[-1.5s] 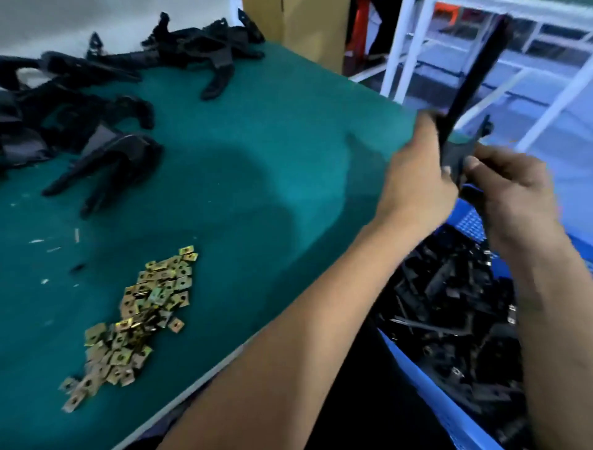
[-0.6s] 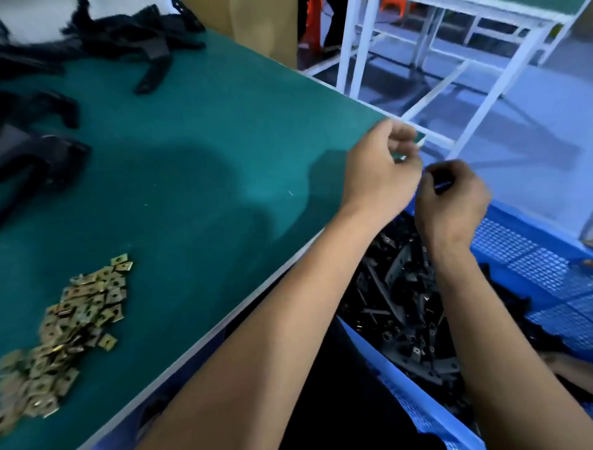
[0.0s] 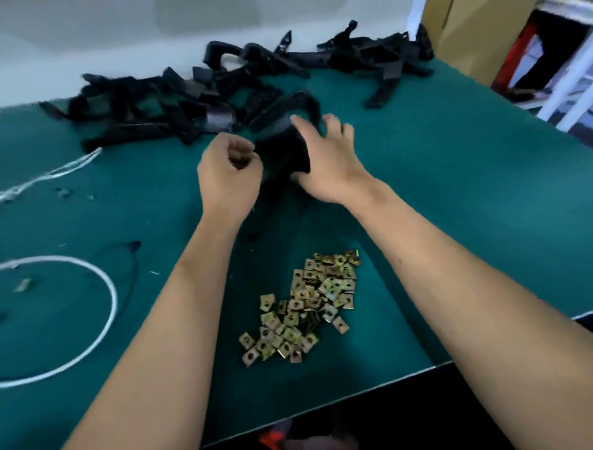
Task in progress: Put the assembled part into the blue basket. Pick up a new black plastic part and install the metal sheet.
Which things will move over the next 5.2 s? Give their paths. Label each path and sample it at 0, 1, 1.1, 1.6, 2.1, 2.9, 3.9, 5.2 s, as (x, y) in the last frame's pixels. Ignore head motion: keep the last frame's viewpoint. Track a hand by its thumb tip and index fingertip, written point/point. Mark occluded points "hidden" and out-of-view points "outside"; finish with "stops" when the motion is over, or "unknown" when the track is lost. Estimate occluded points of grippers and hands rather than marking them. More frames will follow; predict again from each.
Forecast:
black plastic bracket: (281, 158) (225, 130) (193, 134) (189, 137) (201, 138) (216, 141) (219, 144) (217, 146)
brass metal clip: (267, 302) (267, 302) (267, 302) (254, 294) (251, 219) (253, 162) (257, 170) (242, 182)
brass metal clip: hidden hidden hidden hidden hidden (263, 222) (263, 222) (266, 154)
left hand: (253, 162)/(251, 154) (231, 142)/(219, 135) (192, 139)/(186, 133) (183, 146)/(181, 140) (195, 142)/(200, 136) (226, 130)/(228, 148) (231, 135)/(230, 148) (231, 154)/(224, 159)
right hand: (294, 176)/(295, 124) (260, 109)/(266, 129) (246, 157)/(258, 146) (255, 298)/(249, 289) (248, 227)/(248, 222) (260, 171)/(257, 168) (261, 177)/(259, 179) (272, 162)/(260, 164)

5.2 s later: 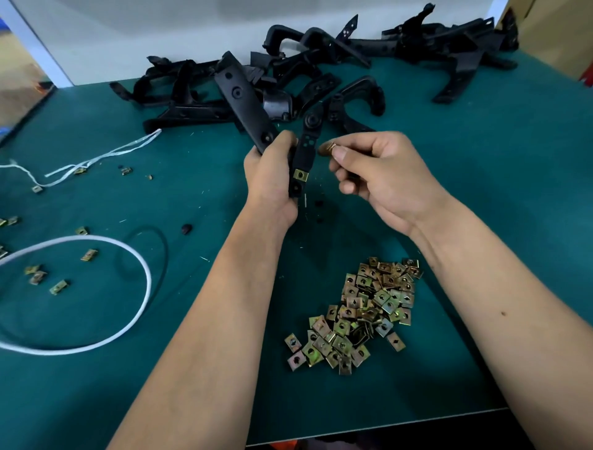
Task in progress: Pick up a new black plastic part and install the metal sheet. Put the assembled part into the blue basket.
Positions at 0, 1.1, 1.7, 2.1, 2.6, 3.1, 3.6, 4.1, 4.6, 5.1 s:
black plastic bracket: (273, 135) (292, 140) (289, 145) (267, 147) (275, 147) (282, 146) (281, 147) (290, 134) outside outside
brass metal clip: (300, 174) (320, 186) (316, 184) (296, 176) (307, 180) (311, 183) (314, 181) (321, 180) hidden hidden
left hand: (292, 143)/(285, 148) (311, 147)/(295, 153) (305, 149)/(297, 157) (285, 148)/(280, 153) (292, 149)/(284, 158) (302, 151)/(290, 157) (301, 150)/(288, 159) (303, 138)/(291, 144) outside outside
right hand: (336, 156)/(323, 156) (353, 135)/(338, 162) (333, 156)/(336, 171) (341, 154)/(336, 145) (331, 156)/(329, 152) (330, 160)/(335, 148) (332, 157)/(343, 142) (338, 148)/(347, 130) outside outside

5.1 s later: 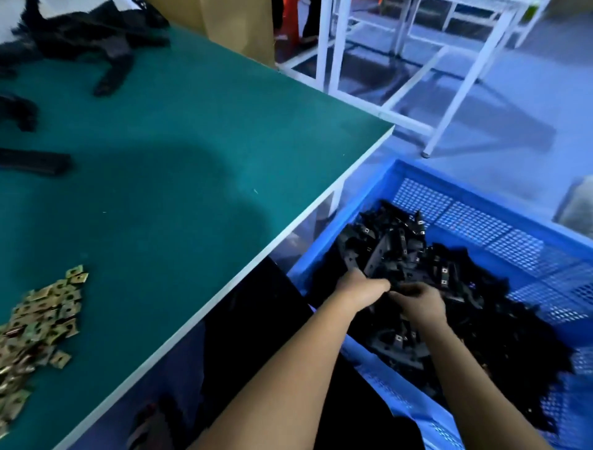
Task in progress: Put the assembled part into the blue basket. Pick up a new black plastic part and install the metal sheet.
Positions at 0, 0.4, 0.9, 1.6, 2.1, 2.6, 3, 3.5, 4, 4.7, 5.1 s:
black plastic bracket: (23, 161) (23, 161) (23, 161) outside outside outside outside outside (2, 217) (8, 217) (12, 214)
left hand: (388, 285)/(373, 293) (402, 215)/(404, 207) (60, 130)/(54, 123) outside outside outside outside outside outside outside outside
right hand: (390, 291)/(399, 291) (408, 234)/(409, 235) (100, 161)/(101, 161) outside outside outside outside outside outside outside outside

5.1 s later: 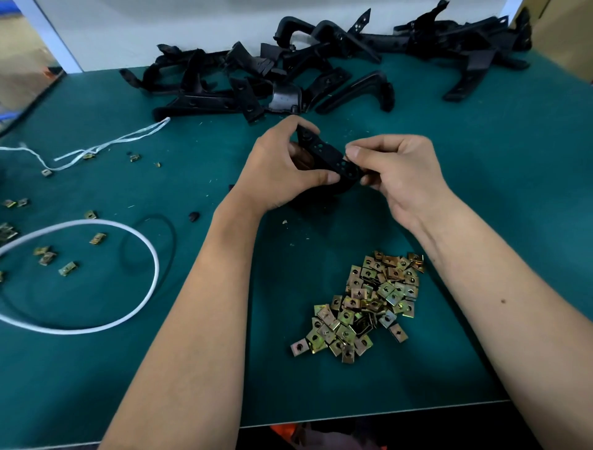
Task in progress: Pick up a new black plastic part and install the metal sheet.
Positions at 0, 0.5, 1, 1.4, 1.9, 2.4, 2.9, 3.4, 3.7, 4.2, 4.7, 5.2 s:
black plastic bracket: (331, 165) (329, 165) (287, 150) (284, 153) (307, 175) (341, 180) (344, 178) (349, 180) (350, 181) (352, 182) (352, 182) (491, 167)
brass metal clip: (347, 158) (340, 159) (294, 139) (290, 138) (323, 161) (362, 181) (365, 182) (369, 170) (371, 170) (373, 175) (441, 165) (529, 152)
brass metal clip: (299, 347) (299, 347) (299, 347) (293, 330) (351, 141) (345, 153) (348, 155) (343, 152) (342, 155) (347, 155) (346, 155) (495, 126)
left hand: (335, 179)/(315, 140) (332, 171)/(309, 135) (293, 151)/(257, 119) (282, 133)/(253, 118) (314, 158)/(297, 135) (352, 177)/(341, 165) (354, 178)/(342, 166) (356, 165)/(333, 161) (357, 165)/(333, 161) (362, 172)/(340, 163) (361, 169)/(336, 162) (517, 140)/(490, 119)
right hand: (347, 154)/(349, 150) (359, 141)/(343, 153) (293, 241)/(292, 226) (289, 335)/(280, 327) (355, 143)/(355, 132) (347, 150)/(350, 145) (350, 155)/(348, 143) (366, 132)/(348, 146) (358, 140)/(345, 146) (364, 130)/(349, 147) (364, 136)/(352, 158) (522, 165)/(532, 159)

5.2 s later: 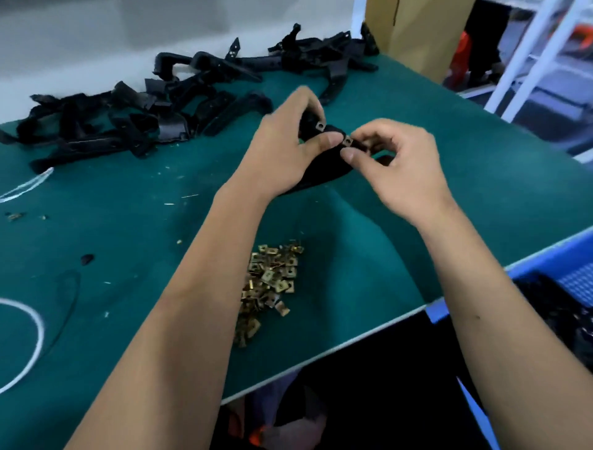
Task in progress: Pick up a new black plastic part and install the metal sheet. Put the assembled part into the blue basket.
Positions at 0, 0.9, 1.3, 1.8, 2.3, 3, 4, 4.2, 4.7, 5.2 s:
black plastic bracket: (326, 158) (584, 352) hidden hidden hidden hidden hidden hidden hidden hidden
black plastic bracket: (244, 106) (244, 106) (244, 106) (244, 106) (228, 136) (165, 172) (189, 171) (188, 172) (189, 173) (194, 171)
brass metal clip: hidden hidden hidden hidden hidden hidden (222, 165) (217, 168) (214, 176) (213, 176)
left hand: (334, 134)/(315, 121) outside/(572, 329) (554, 151)/(570, 140) (220, 145)/(218, 136) (196, 150)/(195, 143) (163, 168)/(160, 170) (196, 162)/(185, 159) (197, 164)/(186, 161) (198, 166)/(186, 163) (195, 163)/(198, 162)
right hand: (344, 152)/(349, 146) (578, 360)/outside (574, 158)/(566, 145) (253, 143)/(248, 114) (243, 130)/(238, 125) (253, 223)/(256, 217) (226, 161)/(223, 171) (225, 167)/(217, 171) (221, 174)/(218, 183) (217, 175)/(213, 182)

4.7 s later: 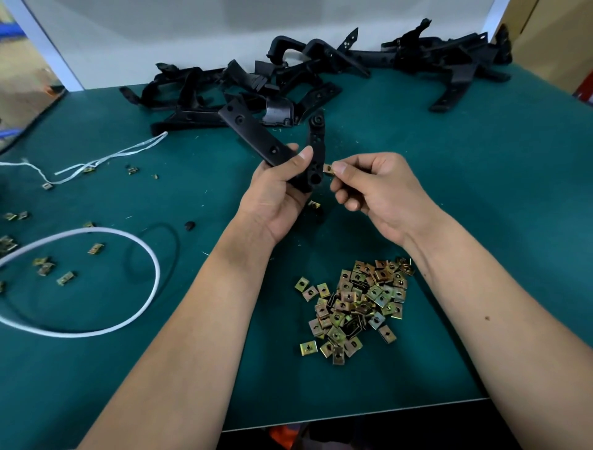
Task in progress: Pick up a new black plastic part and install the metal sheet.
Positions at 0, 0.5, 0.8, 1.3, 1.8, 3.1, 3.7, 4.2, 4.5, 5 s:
black plastic bracket: (291, 161) (296, 160) (291, 160) (290, 160) (299, 162) (270, 157) (296, 164) (296, 165) (297, 166) (301, 172)
brass metal clip: (328, 169) (328, 169) (325, 165) (326, 167) (324, 176) (296, 173) (319, 184) (322, 184) (322, 185) (321, 194)
brass metal clip: (314, 204) (314, 204) (314, 204) (314, 204) (314, 204) (328, 164) (338, 154) (337, 155) (334, 154) (329, 163)
left hand: (312, 156)/(301, 151) (314, 152)/(310, 151) (312, 154)/(303, 151) (312, 154)/(301, 150) (321, 162)/(306, 156) (296, 146)/(288, 149) (322, 156)/(312, 157) (323, 155)/(312, 154) (325, 157)/(315, 161) (324, 168)/(311, 162)
right hand: (335, 169)/(331, 177) (331, 169)/(327, 176) (333, 167)/(328, 173) (333, 169)/(329, 175) (328, 177)/(329, 185) (335, 159)/(326, 170) (343, 143)/(337, 156) (341, 147)/(335, 152) (336, 160)/(335, 153) (331, 170)/(335, 172)

